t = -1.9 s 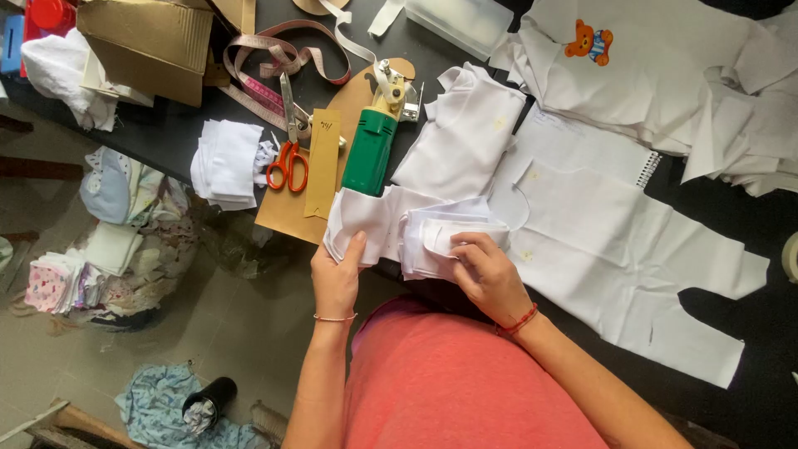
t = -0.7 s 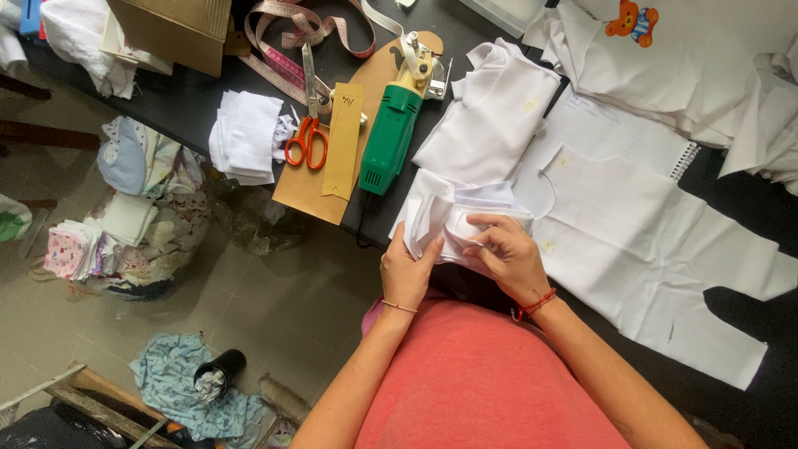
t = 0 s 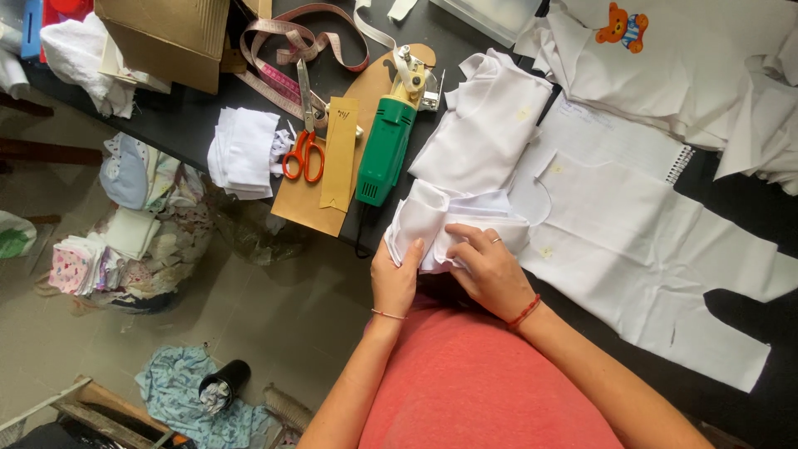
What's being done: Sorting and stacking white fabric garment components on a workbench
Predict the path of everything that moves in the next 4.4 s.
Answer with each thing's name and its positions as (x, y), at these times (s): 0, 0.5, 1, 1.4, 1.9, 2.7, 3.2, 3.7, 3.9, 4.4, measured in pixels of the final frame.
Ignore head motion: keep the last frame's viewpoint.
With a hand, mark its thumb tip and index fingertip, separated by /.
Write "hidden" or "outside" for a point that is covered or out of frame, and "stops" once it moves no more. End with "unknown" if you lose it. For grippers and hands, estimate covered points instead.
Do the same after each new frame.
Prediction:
small folded bundle of white fabric pieces: (449, 224) (475, 215) stops
folded stack of long white fabric pieces: (484, 122) (480, 116) (479, 118) (453, 170) (463, 142) (453, 158) (447, 165) (449, 160) stops
bunch of small white fabric strips: hidden hidden hidden (499, 90) (564, 73) (531, 101) (531, 105) (577, 50) (643, 2) (477, 127)
left hand: (421, 237)/(405, 225) (498, 175)/(492, 152) (474, 129)/(452, 141) (398, 243)/(394, 252) (360, 216)/(353, 213) (351, 218)/(345, 218) (352, 220)/(345, 218) (351, 221)/(342, 218) (350, 222)/(344, 219) (348, 214)/(354, 223)
right hand: (451, 262)/(453, 256) (508, 133)/(528, 115) (494, 156)/(498, 141) (509, 113)/(535, 86) (564, 98)/(571, 76) (580, 99)/(616, 64) (567, 83)/(556, 62) (600, 52)/(598, 37) (669, 13)/outside (384, 251)/(378, 188)

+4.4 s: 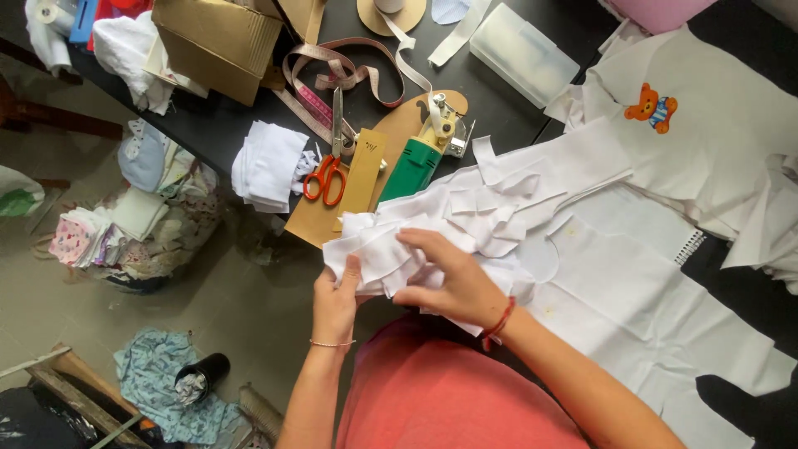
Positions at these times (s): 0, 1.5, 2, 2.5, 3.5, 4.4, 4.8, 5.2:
small folded bundle of white fabric pieces: (501, 277) (501, 277) (501, 277) (501, 277) (501, 277) (501, 277) (501, 277) (487, 298)
folded stack of long white fabric pieces: (468, 206) (427, 226) (427, 226) (431, 229) (482, 212) (553, 176) (559, 180) (559, 180)
left hand: (362, 249)/(365, 256) (339, 260)/(349, 247) (338, 256)/(350, 247) (338, 254)/(350, 245) (462, 287)/(470, 285) (448, 332)/(469, 290) (461, 320)/(485, 285) (471, 308)/(480, 296)
right hand: (394, 296)/(397, 235) (477, 234)/(471, 219) (486, 238)/(483, 218) (489, 235)/(486, 226) (545, 184)/(531, 204) (573, 204)/(577, 192) (643, 260)/(636, 248) (521, 303)/(521, 289)

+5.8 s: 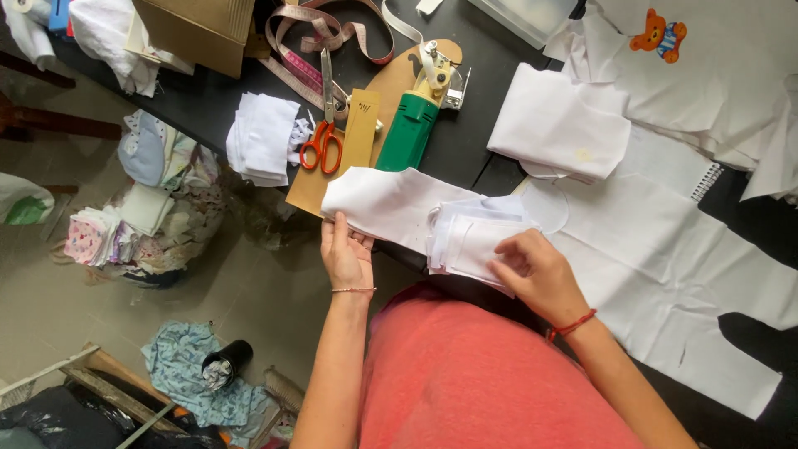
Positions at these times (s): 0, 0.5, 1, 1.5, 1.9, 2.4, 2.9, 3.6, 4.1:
small folded bundle of white fabric pieces: (439, 227) (430, 222) (477, 240) (494, 239) (575, 178) (588, 136) (442, 213) stops
folded stack of long white fabric pieces: (560, 126) (560, 126) (560, 126) (560, 126) (560, 126) (566, 169) (423, 216) stops
white romper-shaped fabric cutout: (661, 268) (661, 268) (661, 268) (661, 268) (661, 268) (661, 268) (661, 268) (684, 286) (683, 292)
left hand: (337, 211)/(338, 204) (339, 212)/(341, 205) (467, 276)/(469, 263) (467, 243)/(443, 237) (553, 194)/(511, 180) (559, 150)/(528, 142) (440, 265)/(427, 261) (546, 253)/(542, 235) (591, 253)/(569, 244)
right hand: (491, 264)/(495, 250) (452, 252)/(452, 229) (528, 242)/(529, 232) (501, 255)/(520, 244) (600, 213)/(608, 198) (610, 145)/(618, 147) (474, 202)/(479, 175) (784, 343)/(763, 340) (703, 331)/(706, 334)

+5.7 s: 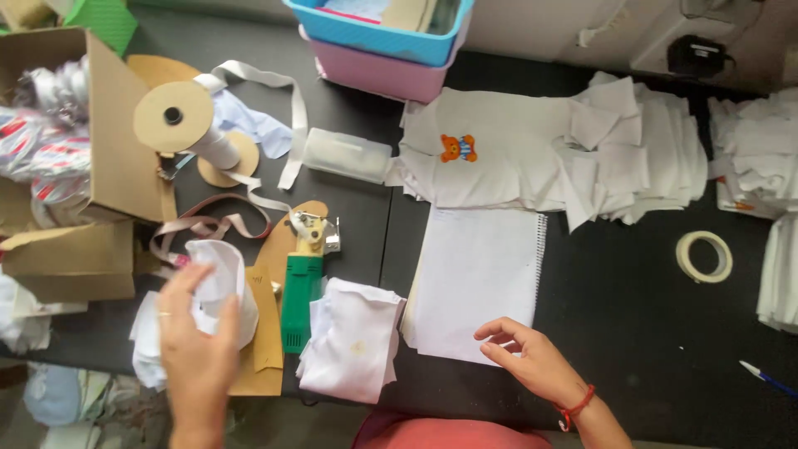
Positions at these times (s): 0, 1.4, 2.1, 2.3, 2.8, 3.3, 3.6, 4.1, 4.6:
white garment pieces with teddy bear print: (517, 150) hidden (358, 48) stops
stack of plain white fabric panels: (667, 150) (667, 150) (643, 145) (656, 139) (795, 238) outside outside outside hidden
right hand: (483, 348)/(476, 343) (591, 333)/(580, 325) (672, 151)/(689, 161) (682, 148)/(678, 158) (756, 262)/(730, 258) outside outside (618, 322)/(614, 324) (535, 366)/(526, 362)

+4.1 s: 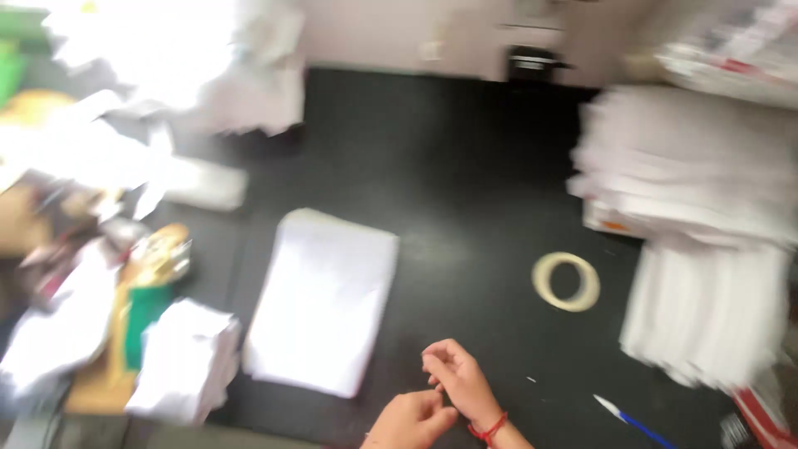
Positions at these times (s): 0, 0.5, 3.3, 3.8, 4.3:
left hand: (450, 412)/(425, 423) outside unknown
right hand: (426, 361)/(426, 362) (327, 406)/(325, 401) unknown

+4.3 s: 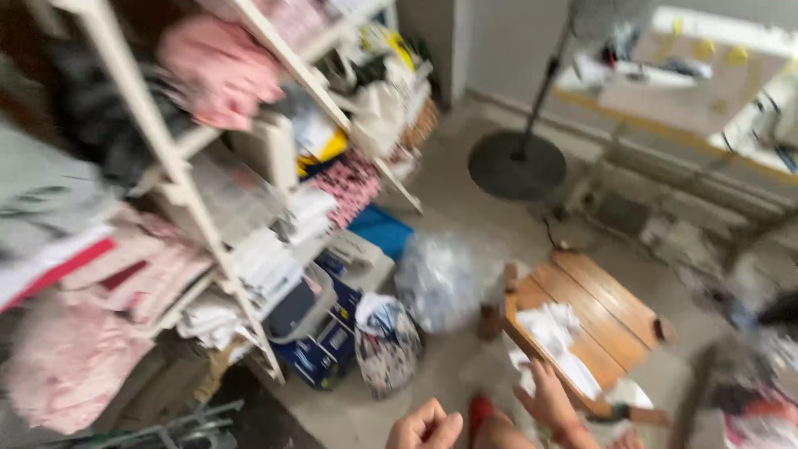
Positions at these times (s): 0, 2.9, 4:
left hand: (460, 414)/(437, 443) outside outside
right hand: (514, 390)/(519, 364) outside outside

